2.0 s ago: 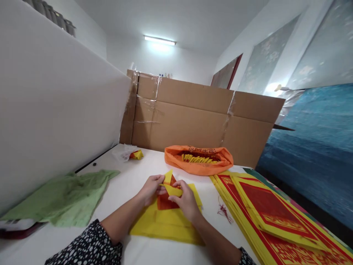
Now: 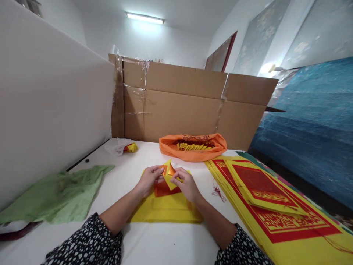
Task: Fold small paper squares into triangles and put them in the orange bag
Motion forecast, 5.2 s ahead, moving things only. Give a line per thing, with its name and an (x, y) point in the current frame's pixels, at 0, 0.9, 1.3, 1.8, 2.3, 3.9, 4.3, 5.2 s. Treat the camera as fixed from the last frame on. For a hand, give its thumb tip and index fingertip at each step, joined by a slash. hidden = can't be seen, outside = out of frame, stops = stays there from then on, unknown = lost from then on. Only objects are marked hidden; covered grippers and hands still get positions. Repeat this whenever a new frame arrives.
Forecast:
yellow paper with orange foil patch: (166, 191) (166, 191) (166, 191) (166, 191) (166, 191) (166, 191) (168, 190) (173, 187)
left hand: (166, 168)/(166, 167) (167, 168)/(165, 166) (169, 172)/(165, 175) (169, 170)/(164, 174) (170, 172)/(166, 177) (174, 204)/(178, 189) unknown
right hand: (172, 178)/(174, 181) (172, 178)/(176, 172) (170, 178)/(176, 175) (170, 177)/(175, 175) (173, 174)/(175, 171) (177, 147)/(178, 145) (180, 149)/(180, 147) (173, 197)/(166, 188)

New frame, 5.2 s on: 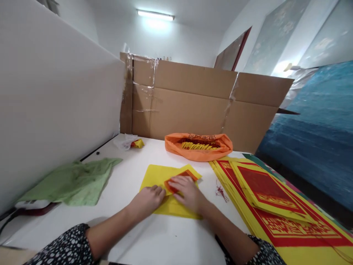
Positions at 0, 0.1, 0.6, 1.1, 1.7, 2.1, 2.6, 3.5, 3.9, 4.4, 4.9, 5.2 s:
yellow paper with orange foil patch: (176, 182) (176, 183) (169, 179) (169, 178) (169, 180) (168, 182) (175, 180) (175, 172) (176, 182) (169, 175) stops
left hand: (160, 196)/(161, 200) (161, 200)/(163, 201) (154, 181)/(156, 178) (152, 185)/(158, 187) (165, 200)/(166, 188) (167, 204)/(167, 189) (169, 204)/(173, 188) (164, 180)/(171, 172) (164, 181)/(169, 179) (164, 188)/(170, 186) (159, 185)/(166, 183) (156, 177)/(160, 171)
right hand: (176, 192)/(170, 183) (168, 198)/(163, 193) (171, 182)/(170, 185) (171, 181)/(168, 181) (171, 181)/(168, 184) (171, 181)/(168, 184) (181, 193)/(174, 188) (177, 180)/(170, 173) (186, 180)/(175, 183) (176, 187)/(168, 179) (169, 188)/(166, 185) (169, 178)/(169, 176)

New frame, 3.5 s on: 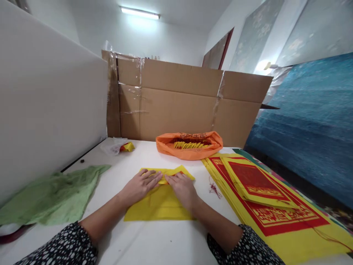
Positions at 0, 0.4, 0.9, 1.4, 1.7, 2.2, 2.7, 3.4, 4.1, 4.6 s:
yellow paper with orange foil patch: (167, 176) (168, 186) (162, 179) (164, 179) (163, 178) (162, 179) (163, 178) (170, 181) (172, 175) (165, 183)
left hand: (157, 184)/(164, 175) (156, 185)/(162, 182) (158, 192)/(163, 190) (152, 190)/(160, 187) (148, 182)/(152, 175) (148, 179)/(153, 181) (146, 179)/(150, 182) (167, 201)/(169, 189) (168, 184)/(167, 162) (165, 193)/(169, 186)
right hand: (170, 183)/(163, 176) (180, 181)/(168, 186) (170, 190)/(162, 183) (162, 192)/(159, 189) (162, 181)/(162, 179) (165, 181)/(159, 180) (165, 180)/(159, 180) (176, 202)/(173, 194) (185, 171)/(181, 168) (180, 188)/(175, 189)

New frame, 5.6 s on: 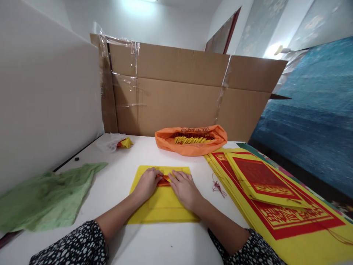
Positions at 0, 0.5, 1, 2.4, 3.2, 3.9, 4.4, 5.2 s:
left hand: (160, 176)/(163, 177) (159, 176)/(163, 176) (159, 185)/(163, 177) (161, 200)/(172, 188) (162, 190)/(155, 188) (160, 186)/(162, 172) (157, 178)/(157, 165) (154, 183)/(166, 174)
right hand: (171, 183)/(168, 174) (171, 183)/(168, 174) (165, 206)/(160, 186) (169, 195)/(167, 196) (164, 209)/(159, 196) (161, 226)/(161, 196) (158, 181)/(156, 165) (167, 179)/(163, 178)

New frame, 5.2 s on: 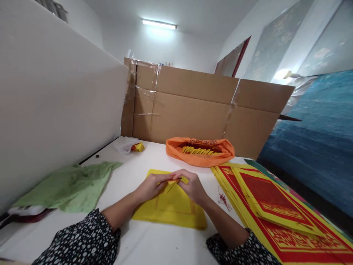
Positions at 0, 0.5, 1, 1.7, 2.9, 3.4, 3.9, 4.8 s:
yellow paper with orange foil patch: (174, 182) (172, 199) (170, 192) (172, 192) (171, 188) (168, 180) (171, 178) (172, 184)
left hand: (165, 183)/(176, 177) (169, 199)/(177, 195) (169, 191)/(173, 189) (170, 189)/(168, 190) (167, 189)/(172, 179) (167, 169)/(167, 175) (172, 172)/(174, 173) (170, 177)/(169, 167)
right hand: (177, 181)/(174, 180) (176, 209)/(167, 208) (173, 195)/(173, 193) (178, 199)/(172, 191) (165, 240)/(165, 200) (168, 190)/(170, 187) (170, 185)/(174, 187) (183, 177)/(175, 174)

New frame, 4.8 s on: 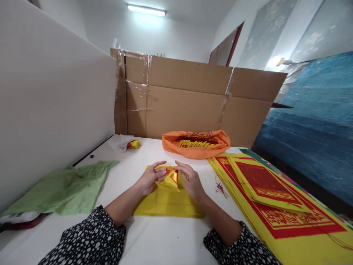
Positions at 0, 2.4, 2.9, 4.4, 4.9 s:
yellow paper sheet with faint square outline: (168, 197) (168, 197) (168, 197) (175, 186) (175, 186)
left hand: (168, 172)/(166, 162) (161, 182)/(164, 172) (161, 181)/(165, 172) (169, 210)/(175, 206) (171, 211)/(170, 215)
right hand: (181, 171)/(172, 169) (177, 141)/(180, 141) (178, 140)/(182, 138) (204, 205)/(205, 215) (206, 201)/(203, 209)

